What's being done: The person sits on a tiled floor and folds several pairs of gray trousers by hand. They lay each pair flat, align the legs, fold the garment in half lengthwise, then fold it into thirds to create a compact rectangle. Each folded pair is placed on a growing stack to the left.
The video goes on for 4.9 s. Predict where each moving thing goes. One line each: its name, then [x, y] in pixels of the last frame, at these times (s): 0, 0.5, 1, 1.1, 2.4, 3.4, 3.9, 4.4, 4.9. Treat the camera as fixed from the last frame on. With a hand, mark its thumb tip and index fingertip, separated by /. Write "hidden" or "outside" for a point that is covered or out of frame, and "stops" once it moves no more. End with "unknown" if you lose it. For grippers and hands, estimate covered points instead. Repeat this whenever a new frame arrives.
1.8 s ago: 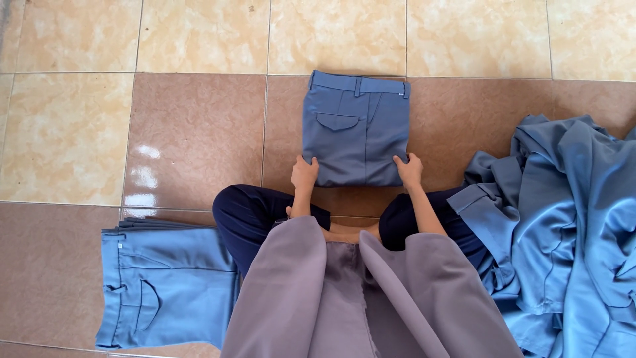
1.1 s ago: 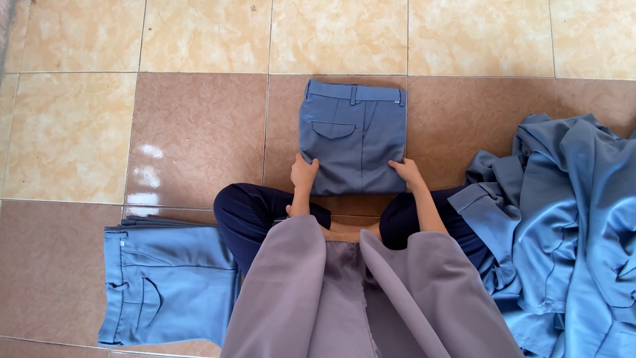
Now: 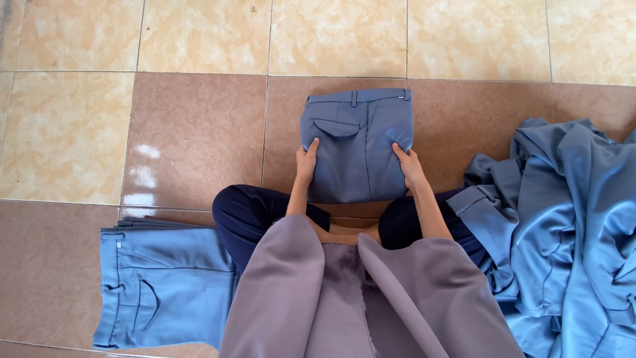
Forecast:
folded blue-gray trousers: [357, 145] [311, 148] [180, 210] [157, 235] [212, 177] stops
left hand: [318, 138]/[314, 154] [247, 144]/[249, 165] [116, 261]/[135, 271] [107, 292]/[127, 300] [266, 172]/[235, 157] [278, 158]/[259, 139] [243, 159]/[215, 145] [344, 137]/[330, 110] [483, 187]/[495, 159]
right hand: [389, 141]/[395, 144] [359, 127]/[360, 127] [218, 161]/[241, 152] [189, 180]/[202, 166] [277, 168]/[274, 144] [277, 157]/[274, 134] [241, 165]/[233, 137] [364, 142]/[381, 113] [492, 197]/[530, 183]

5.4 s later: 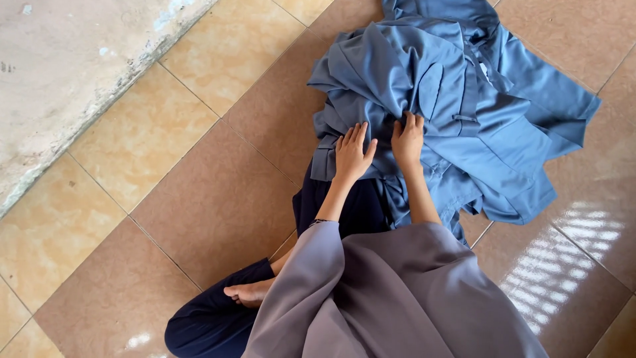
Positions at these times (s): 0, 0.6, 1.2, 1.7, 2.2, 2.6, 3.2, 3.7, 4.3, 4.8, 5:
blue-gray trousers: [437, 109] [404, 121] [390, 116] [368, 123] [247, 143] [160, 208] [191, 208] [192, 202] [193, 200] [205, 195] [222, 194]
left hand: [377, 141]/[366, 122] [333, 113]/[308, 105] [342, 165]/[358, 154] [325, 141]/[320, 129] [207, 187]/[211, 185] [149, 254]/[132, 270] [251, 219]/[203, 230] [210, 233]/[198, 230] [152, 258]/[166, 271] [236, 229]/[207, 235] [260, 222]/[236, 227]
right hand: [398, 121]/[405, 112] [338, 225]/[352, 214] [391, 125]/[408, 85] [366, 145]/[373, 106] [283, 154]/[269, 120] [195, 213]/[179, 173] [249, 195]/[251, 168] [257, 164]/[259, 168] [255, 128]/[257, 128] [249, 214]/[236, 185] [265, 194]/[247, 180]

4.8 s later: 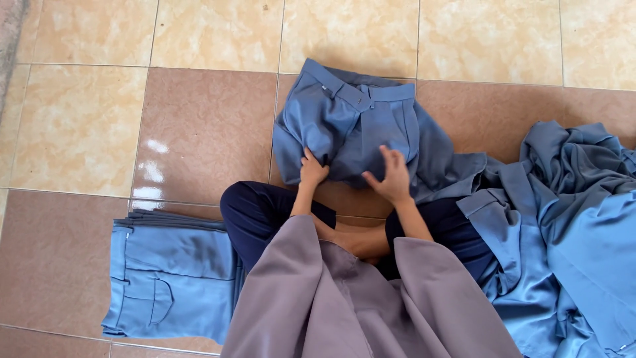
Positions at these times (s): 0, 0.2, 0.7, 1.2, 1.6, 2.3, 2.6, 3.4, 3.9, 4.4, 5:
blue-gray trousers: [355, 127] [360, 138] [370, 143] [370, 147] [370, 147] [370, 147] [368, 147] [354, 142] [341, 133] [325, 124] [328, 127]
left hand: [327, 167]/[305, 148] [348, 182]/[326, 165] [348, 128]/[332, 115] [335, 172]/[332, 166] [345, 169]/[334, 165] [352, 160]/[339, 147] [324, 131]/[313, 132] [330, 110]/[311, 101] [286, 94]/[276, 101] [233, 73]/[236, 69] [249, 72]/[234, 64]
right hand: [363, 174]/[381, 145] [381, 171]/[383, 147] [379, 161]/[374, 144] [395, 147]/[418, 142] [399, 153]/[399, 148] [399, 151]/[398, 170] [408, 147]/[410, 159] [320, 134]/[322, 119] [337, 157]/[341, 134] [371, 163]/[372, 166] [315, 187]/[327, 184]

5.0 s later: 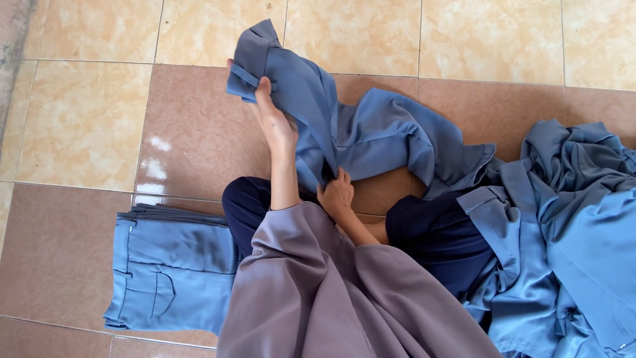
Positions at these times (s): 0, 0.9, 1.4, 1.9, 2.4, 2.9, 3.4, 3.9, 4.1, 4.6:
blue-gray trousers: [333, 124] [392, 74] [387, 113] [384, 114] [384, 115] [384, 114] [380, 115] [352, 123] [321, 126] [329, 130]
left hand: [256, 66]/[241, 60] [227, 111]/[223, 93] [311, 147]/[310, 143] [361, 168]/[365, 154] [361, 167]/[364, 155] [357, 168]/[359, 158] [329, 146]/[330, 145] [304, 115]/[301, 118] [272, 99]/[264, 111] [217, 91]/[211, 83]
right hand: [318, 185]/[331, 182] [473, 104]/[476, 97] [404, 159]/[406, 156] [404, 156]/[406, 155] [406, 158]/[406, 156] [404, 157]/[405, 154] [402, 154]/[403, 153] [412, 152]/[418, 152] [414, 149]/[418, 146] [456, 139]/[465, 138]

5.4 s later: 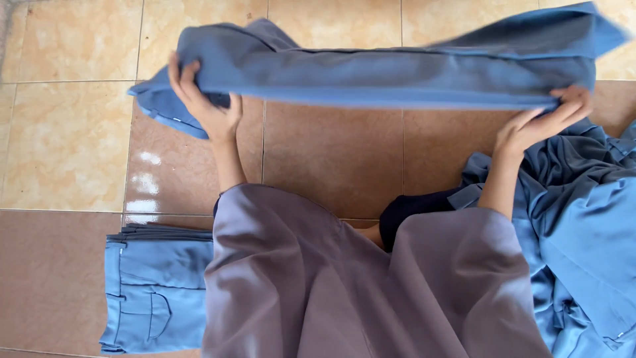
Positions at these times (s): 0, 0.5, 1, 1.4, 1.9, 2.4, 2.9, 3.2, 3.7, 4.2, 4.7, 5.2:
blue-gray trousers: [378, 77] [350, 122] [348, 120] [305, 124] [302, 124] [279, 125] [278, 125] [278, 126] [280, 125] [280, 125] [285, 127] [317, 130]
left hand: [230, 84]/[199, 63] [258, 153]/[261, 145] [282, 163]/[289, 145] [244, 169]/[224, 154] [298, 172]/[297, 145] [271, 173]/[254, 146] [301, 173]/[291, 149] [302, 172]/[291, 146] [303, 175]/[292, 148] [302, 173]/[300, 169] [298, 161]/[278, 142] [309, 169]/[304, 156]
right hand: [542, 111]/[558, 87] [448, 162]/[446, 159] [426, 163]/[431, 157] [427, 165]/[427, 149] [425, 164]/[435, 138] [430, 166]/[437, 151] [434, 155]/[446, 155] [454, 154]/[459, 154] [459, 143]/[467, 156] [461, 144]/[467, 151] [448, 153]/[450, 163] [490, 143]/[503, 148]

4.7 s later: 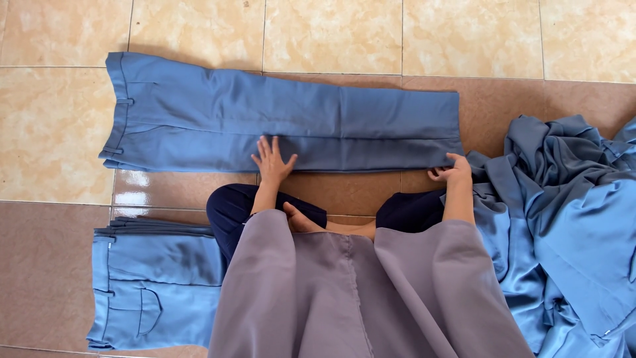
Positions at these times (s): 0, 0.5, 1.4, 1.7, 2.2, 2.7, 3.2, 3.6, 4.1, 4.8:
blue-gray trousers: [282, 121] [315, 125] [279, 125] [273, 124] [259, 123] [265, 125] [278, 125] [279, 124] [366, 132] [338, 131]
left hand: [295, 156]/[275, 137] [306, 165]/[301, 151] [347, 146]/[343, 141] [308, 136]/[306, 126] [262, 147]/[251, 137] [277, 152]/[265, 139] [284, 151]/[282, 133] [291, 151]/[270, 136] [286, 149]/[270, 136] [279, 152]/[262, 139]
right hand: [446, 152]/[447, 162] [487, 143]/[500, 149] [360, 172]/[353, 159] [376, 154]/[383, 143] [366, 167]/[376, 154] [378, 162]/[379, 153] [382, 153]/[385, 155] [388, 149]/[396, 144] [481, 141]/[488, 148] [375, 165]/[364, 154]

